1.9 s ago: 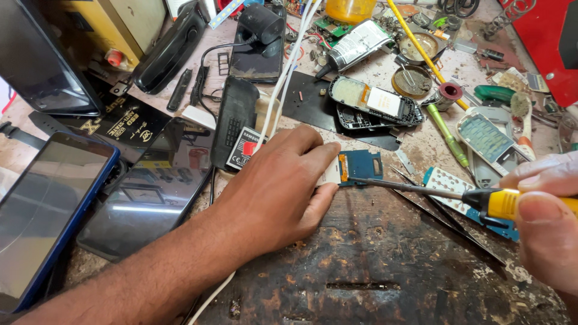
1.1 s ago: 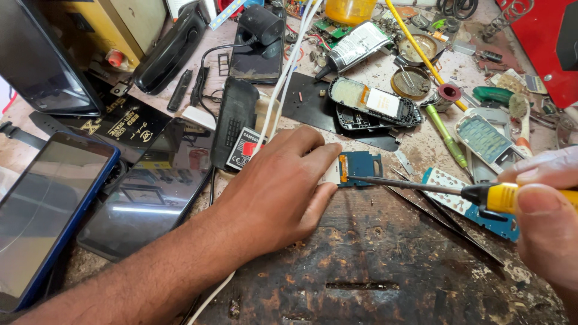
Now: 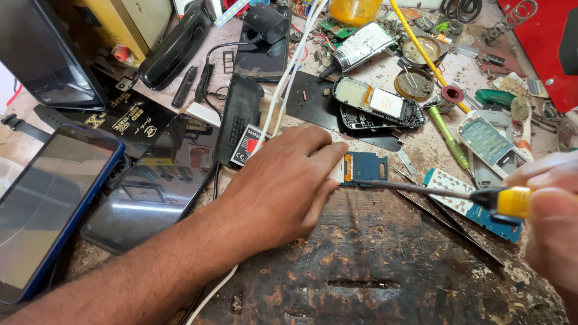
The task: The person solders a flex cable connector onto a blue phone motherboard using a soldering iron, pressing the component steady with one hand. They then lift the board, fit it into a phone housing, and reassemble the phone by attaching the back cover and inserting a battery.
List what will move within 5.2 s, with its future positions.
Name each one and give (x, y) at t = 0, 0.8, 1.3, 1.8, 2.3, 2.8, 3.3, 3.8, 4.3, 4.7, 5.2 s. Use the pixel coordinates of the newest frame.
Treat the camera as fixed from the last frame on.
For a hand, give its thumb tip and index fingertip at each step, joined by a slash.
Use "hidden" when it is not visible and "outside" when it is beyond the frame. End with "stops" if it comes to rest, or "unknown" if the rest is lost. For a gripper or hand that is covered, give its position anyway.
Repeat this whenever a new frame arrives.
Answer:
yellow-handled soldering iron: (501, 200) (497, 134) (505, 163) (498, 167) (503, 170) (507, 171) (510, 171) (504, 174) (498, 170) (500, 171) (508, 170)
blue phone motherboard with white display and orange flex cable: (355, 168) (359, 179) (369, 186) (368, 190) (370, 194) (371, 193) (372, 191) (374, 190) (371, 189) (372, 190) (375, 192)
left hand: (332, 184)/(344, 147) (346, 196)/(348, 139) (344, 199)/(359, 162) (343, 202)/(359, 164) (343, 203)/(361, 166) (344, 202)/(363, 167) (346, 202)/(365, 166) (347, 202)/(365, 166) (343, 200)/(364, 164) (345, 201)/(365, 165) (349, 203)/(368, 167)
right hand: (547, 186)/(535, 193) (553, 105)/(535, 120) (549, 141)/(540, 154) (552, 142)/(535, 153) (559, 141)/(531, 144) (572, 144)/(536, 148) (575, 136)/(544, 139) (562, 156)/(537, 160) (559, 142)/(536, 153) (545, 150)/(531, 152) (561, 138)/(537, 150)

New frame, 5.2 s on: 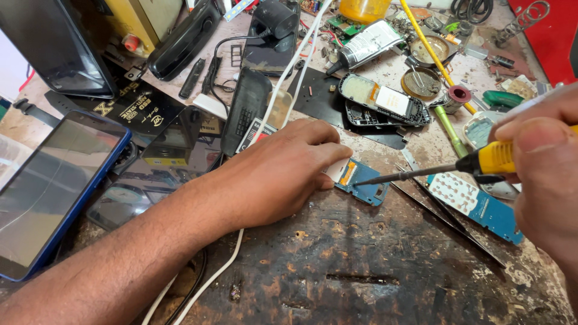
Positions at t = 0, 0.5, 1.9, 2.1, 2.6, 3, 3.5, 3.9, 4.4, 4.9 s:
right hand: (528, 126)/(513, 142) (524, 132)/(508, 140) (526, 137)/(514, 148) (527, 138)/(514, 147) (526, 129)/(515, 145) (528, 131)/(518, 145) (531, 133)/(520, 147) (529, 139)/(520, 148) (541, 139)/(524, 147) (542, 142)/(524, 151)

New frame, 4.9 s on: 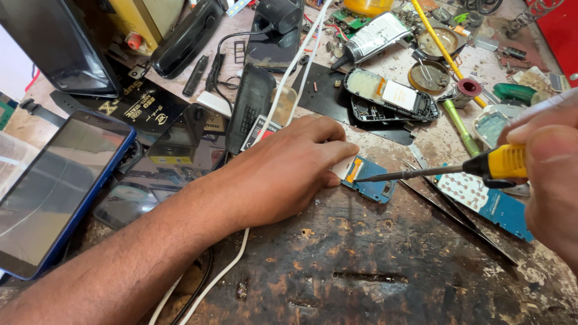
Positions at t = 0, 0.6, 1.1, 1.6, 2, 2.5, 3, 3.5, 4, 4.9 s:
yellow-handled soldering iron: (491, 163) (495, 166) (496, 164) (498, 160) (500, 160) (500, 161) (497, 158) (496, 159) (500, 158) (500, 156)
right hand: (551, 142)/(532, 150) (550, 138)/(534, 149) (553, 137)/(532, 146) (527, 137)/(526, 142) (546, 129)/(532, 143) (547, 129)/(530, 143) (544, 127)/(534, 144) (548, 127)/(535, 145) (525, 137)/(529, 144) (546, 126)/(537, 144)

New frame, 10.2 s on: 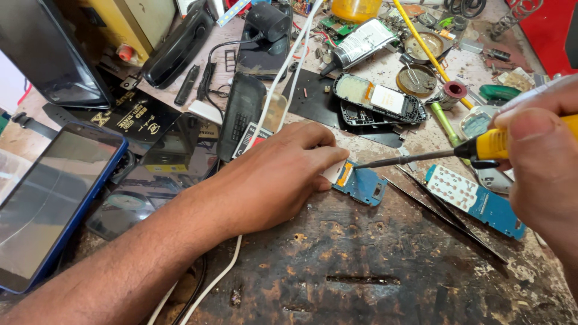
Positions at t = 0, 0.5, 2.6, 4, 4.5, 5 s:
yellow-handled soldering iron: (480, 146) (485, 146) outside outside stops
blue phone motherboard with white display and orange flex cable: (352, 179) (352, 178) (353, 179) (365, 170) (381, 178) (378, 145)
left hand: (327, 188)/(346, 155) (328, 189)/(347, 156) (333, 200)/(353, 157) (350, 216)/(354, 127) (343, 224)/(367, 141) (349, 178)/(354, 87)
right hand: (519, 124)/(514, 134) (526, 119)/(521, 136) outside (390, 145)/(385, 182) (386, 173)/(386, 186) (423, 216)/(404, 179)

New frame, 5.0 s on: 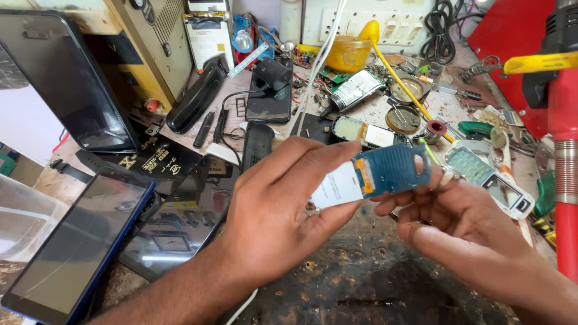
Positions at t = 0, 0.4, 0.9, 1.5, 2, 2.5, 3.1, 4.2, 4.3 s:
blue phone motherboard with white display and orange flex cable: (370, 176) (358, 162) (353, 167) (364, 166) (370, 177) (385, 177) (397, 188) (402, 191) (402, 190)
left hand: (352, 201)/(352, 144) (350, 193)/(339, 133) (346, 199)/(339, 139) (357, 204)/(344, 137) (366, 207)/(362, 147) (377, 210)/(376, 140) (385, 219)/(392, 151) (389, 219)/(401, 150) (390, 218)/(399, 152)
right hand: (410, 228)/(393, 200) (398, 245)/(411, 186) (386, 305)/(392, 219) (432, 181)/(416, 156) (386, 211)/(388, 174) (453, 193)/(452, 151) (414, 225)/(426, 166) (413, 231)/(429, 168) (414, 231)/(429, 167)

